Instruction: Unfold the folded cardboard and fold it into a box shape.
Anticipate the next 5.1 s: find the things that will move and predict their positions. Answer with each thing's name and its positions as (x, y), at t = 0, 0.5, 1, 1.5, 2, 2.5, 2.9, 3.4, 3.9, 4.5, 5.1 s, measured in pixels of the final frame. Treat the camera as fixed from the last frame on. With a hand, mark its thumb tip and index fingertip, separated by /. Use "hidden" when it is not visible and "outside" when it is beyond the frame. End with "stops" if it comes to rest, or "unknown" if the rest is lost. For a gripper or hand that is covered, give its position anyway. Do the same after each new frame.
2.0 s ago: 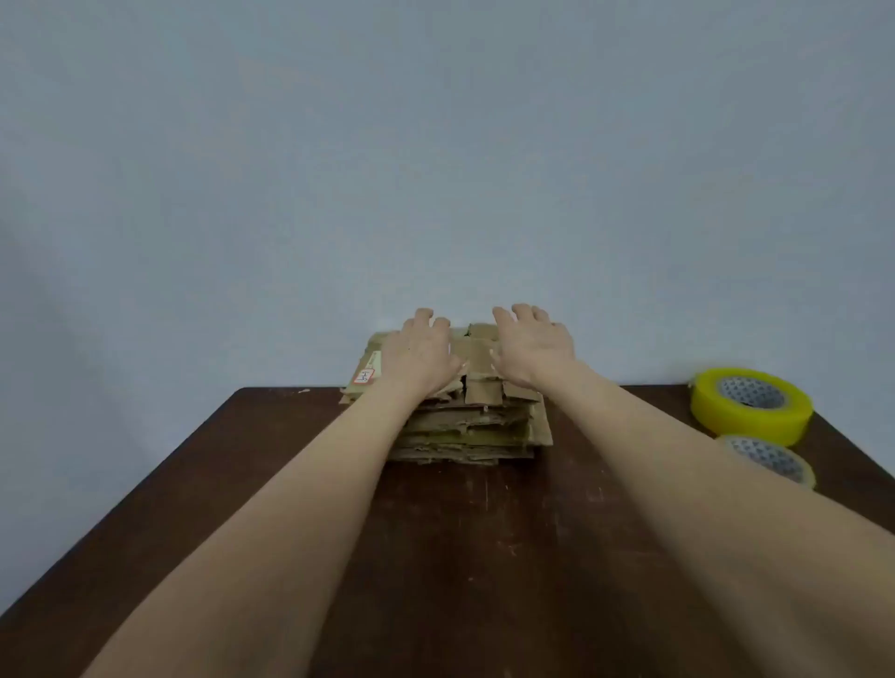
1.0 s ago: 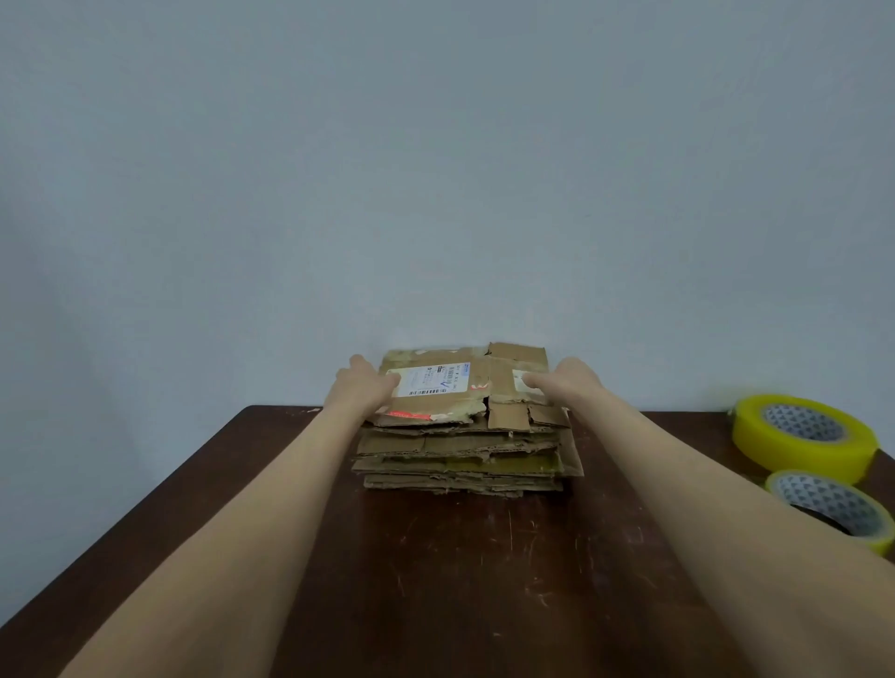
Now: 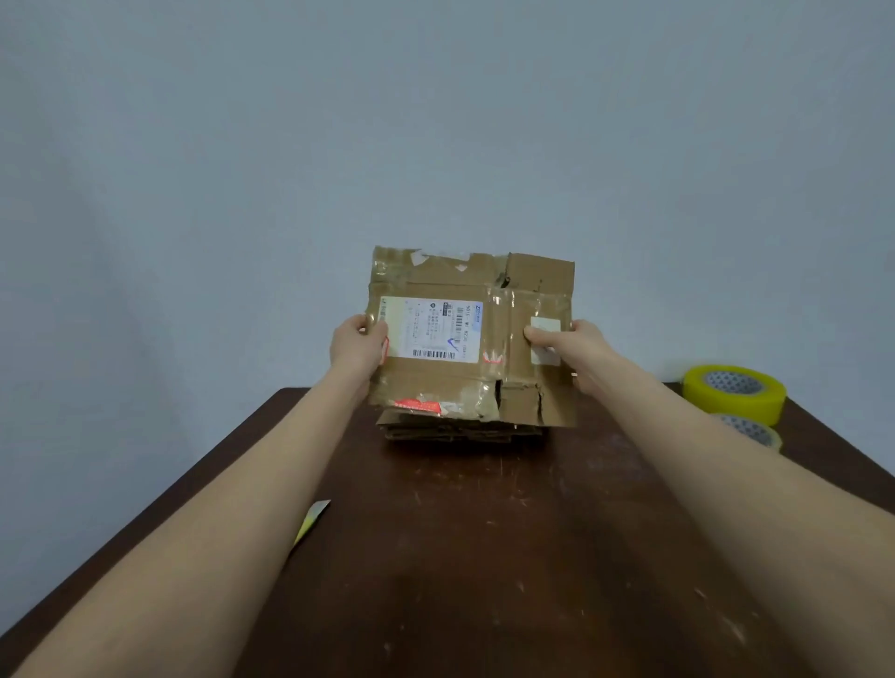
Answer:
brown cardboard box with white shipping label: (471, 337) (491, 430) (481, 444) (478, 443) (479, 433) (490, 435) (496, 441) (497, 458) (509, 483) (524, 496) (523, 496)
left hand: (377, 322)/(388, 327) (443, 427)/(406, 396) (449, 436)/(413, 401) (438, 419)/(439, 386) (436, 421)/(447, 398) (449, 393)/(448, 389) (461, 392)/(416, 344) (460, 395)/(469, 389) (488, 411)/(481, 394) (509, 455)/(506, 410) (505, 453)/(507, 413)
right hand: (522, 329)/(547, 328) (559, 431)/(586, 403) (566, 418)/(575, 362) (540, 420)/(545, 363) (531, 410)/(532, 335) (535, 412)/(525, 383) (538, 392)/(562, 343) (515, 422)/(518, 380) (518, 453)/(526, 397) (504, 457)/(512, 411) (518, 450)/(516, 419)

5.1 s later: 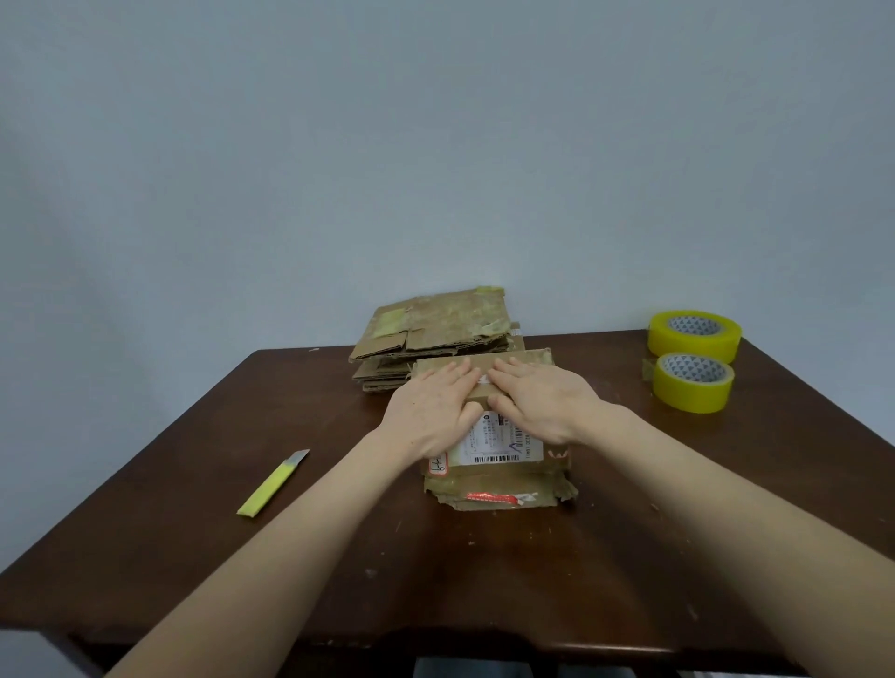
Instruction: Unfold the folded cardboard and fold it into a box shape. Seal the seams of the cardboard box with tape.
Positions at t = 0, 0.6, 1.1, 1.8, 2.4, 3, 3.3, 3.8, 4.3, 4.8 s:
smaller yellow tape roll: (692, 382) (692, 382) (692, 382) (692, 382) (674, 382) (530, 283) (499, 305) (505, 329) (503, 342) (526, 342)
left hand: (477, 393)/(479, 356) (478, 410)/(476, 351) (481, 397)/(479, 351) (623, 352)/(618, 319) (624, 337)/(625, 311) (494, 259)/(490, 272) (451, 287)/(450, 298) (441, 336)/(444, 346) (431, 346)/(434, 358) (418, 348)/(426, 360)
right hand: (488, 389)/(487, 363) (486, 404)/(488, 352) (502, 387)/(493, 353) (631, 356)/(646, 337) (685, 372)/(674, 379) (559, 247)/(540, 244) (488, 289)/(480, 255) (483, 325)/(483, 288) (509, 335)/(512, 315) (515, 321)/(513, 298)

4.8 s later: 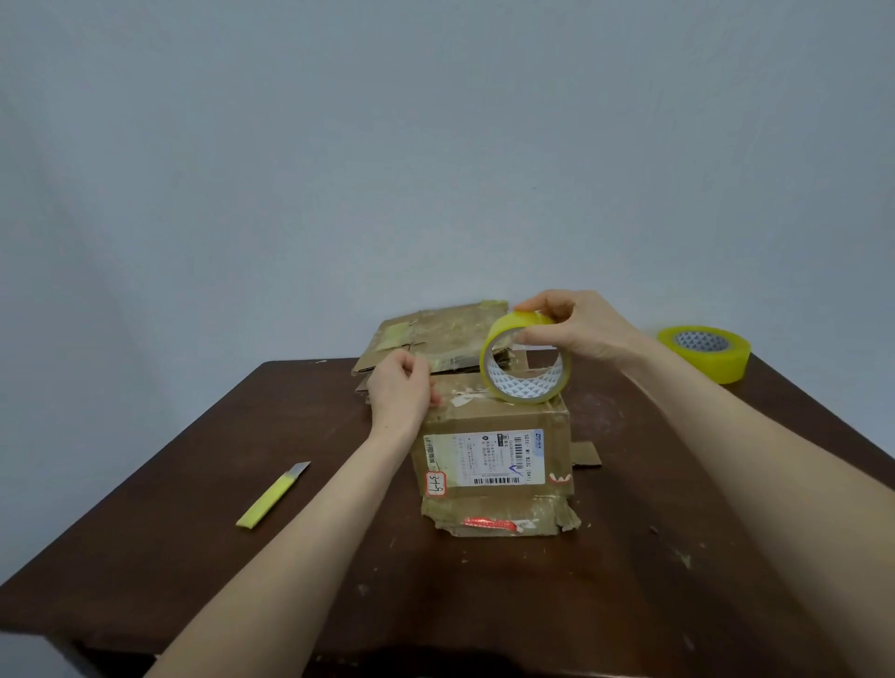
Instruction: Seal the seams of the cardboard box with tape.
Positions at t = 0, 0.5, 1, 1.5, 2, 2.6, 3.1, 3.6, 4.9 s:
brown cardboard box with white shipping label: (494, 453) (494, 453) (494, 453) (494, 453) (503, 464) (508, 464) (493, 454) (467, 450) (463, 445)
smaller yellow tape roll: (526, 358) (542, 357) (525, 352) (516, 360) (516, 364) (557, 366) (524, 359) (540, 358) (552, 365)
left hand: (416, 363)/(424, 375) (396, 363)/(407, 375) (382, 377)/(387, 396) (398, 408)/(383, 399) (493, 427)/(469, 370) (490, 426)/(476, 370) (512, 434)/(482, 365) (476, 429)/(469, 369) (513, 428)/(503, 377)
right hand: (511, 338)/(510, 315) (506, 339)/(504, 315) (482, 339)/(488, 311) (473, 340)/(485, 316) (484, 341)/(502, 313) (509, 349)/(517, 332) (503, 335)/(523, 327) (507, 338)/(516, 328) (543, 346)/(554, 347)

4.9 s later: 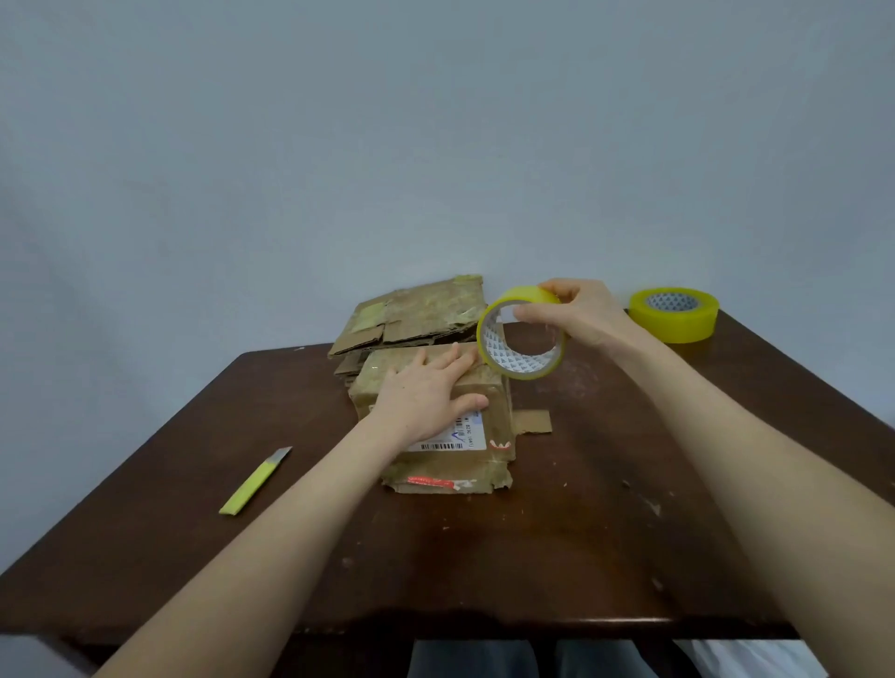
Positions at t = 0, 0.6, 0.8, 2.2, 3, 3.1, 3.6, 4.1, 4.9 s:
brown cardboard box with white shipping label: (438, 417) (436, 412) (434, 413) (385, 412) (376, 412) (376, 412) (400, 408) (407, 406) (414, 398)
smaller yellow tape roll: (522, 333) (551, 384) (550, 389) (487, 400) (471, 409) (473, 411) (515, 404) (545, 392) (540, 393)
yellow utility knife: (255, 481) (255, 481) (255, 481) (255, 481) (261, 473) (251, 449) (468, 340) (466, 354) (480, 373)
left hand: (487, 396)/(476, 348) (515, 371)/(505, 334) (512, 377)/(509, 345) (407, 381)/(399, 345) (249, 486)/(248, 479) (251, 458)/(246, 455) (469, 338)/(457, 338) (466, 354)/(456, 345) (476, 372)/(472, 361)
right hand: (509, 313)/(522, 314) (529, 372)/(541, 354) (530, 368)/(539, 357) (458, 377)/(480, 364) (445, 396)/(467, 368) (449, 399)/(468, 374) (494, 394)/(509, 366) (532, 389)/(542, 354) (526, 397)/(540, 360)

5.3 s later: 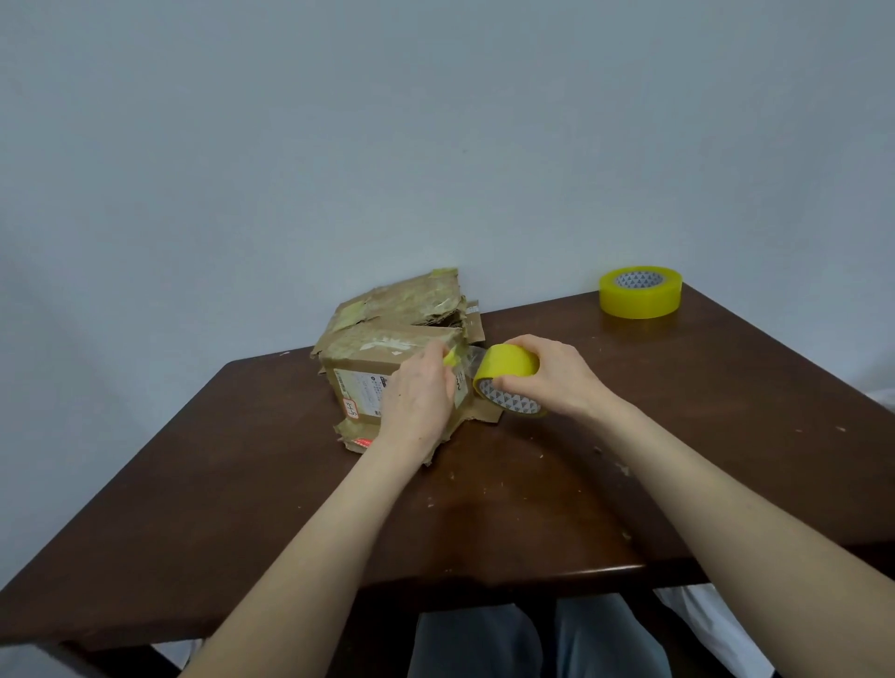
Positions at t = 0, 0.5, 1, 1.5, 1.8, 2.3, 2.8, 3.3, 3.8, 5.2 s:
brown cardboard box with white shipping label: (396, 387) (394, 385) (393, 383) (393, 380) (394, 378) (393, 379) (391, 379) (375, 385) stops
smaller yellow tape roll: (510, 380) (505, 394) (512, 387) (510, 393) (514, 392) (527, 395) (522, 395) (534, 392) (542, 382) (597, 385)
yellow utility knife: (450, 359) (446, 362) (446, 361) (448, 364) (453, 361) (452, 364) (454, 368) (453, 404) (485, 410) (537, 420)
left hand: (446, 362)/(444, 354) (443, 362)/(443, 353) (442, 363)/(442, 353) (444, 365)/(446, 359) (448, 365)/(448, 355) (445, 364)/(446, 353) (447, 363)/(450, 355) (449, 399)/(453, 396) (473, 406)/(478, 401) (491, 294)/(485, 293)
right hand: (492, 379)/(501, 345) (479, 357)/(487, 346) (482, 355)/(493, 350) (484, 365)/(490, 355) (484, 363)/(490, 353) (501, 365)/(502, 355) (492, 349)/(492, 359) (514, 345)/(510, 357) (536, 333)/(530, 339) (570, 367)/(573, 362)

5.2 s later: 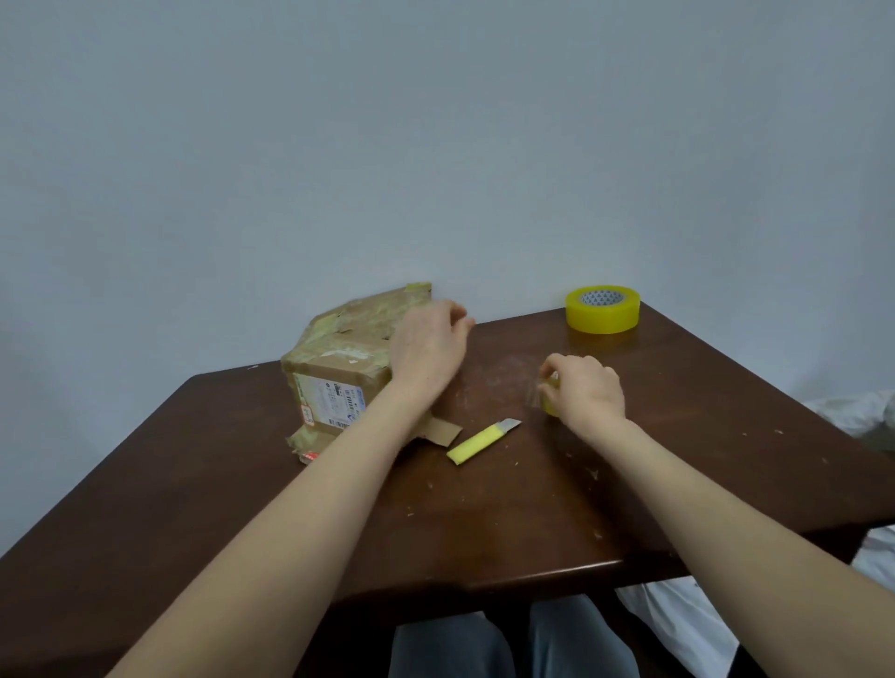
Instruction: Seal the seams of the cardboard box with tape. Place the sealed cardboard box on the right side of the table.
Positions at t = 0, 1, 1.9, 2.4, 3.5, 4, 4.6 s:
brown cardboard box with white shipping label: (350, 393) (377, 417) (381, 418) (384, 420) (524, 301) stops
smaller yellow tape roll: (566, 394) (585, 415) stops
left hand: (468, 308)/(461, 307) (328, 358)/(320, 382) (353, 366)/(359, 367) (330, 374)/(339, 402) (486, 303)/(482, 303) (494, 298)/(489, 300) (430, 283)/(433, 269)
right hand: (541, 378)/(544, 373) (404, 359)/(435, 338) (388, 363)/(403, 383) (418, 362)/(432, 366) (553, 312)/(577, 282) (556, 312)/(568, 282) (477, 296)/(486, 282)

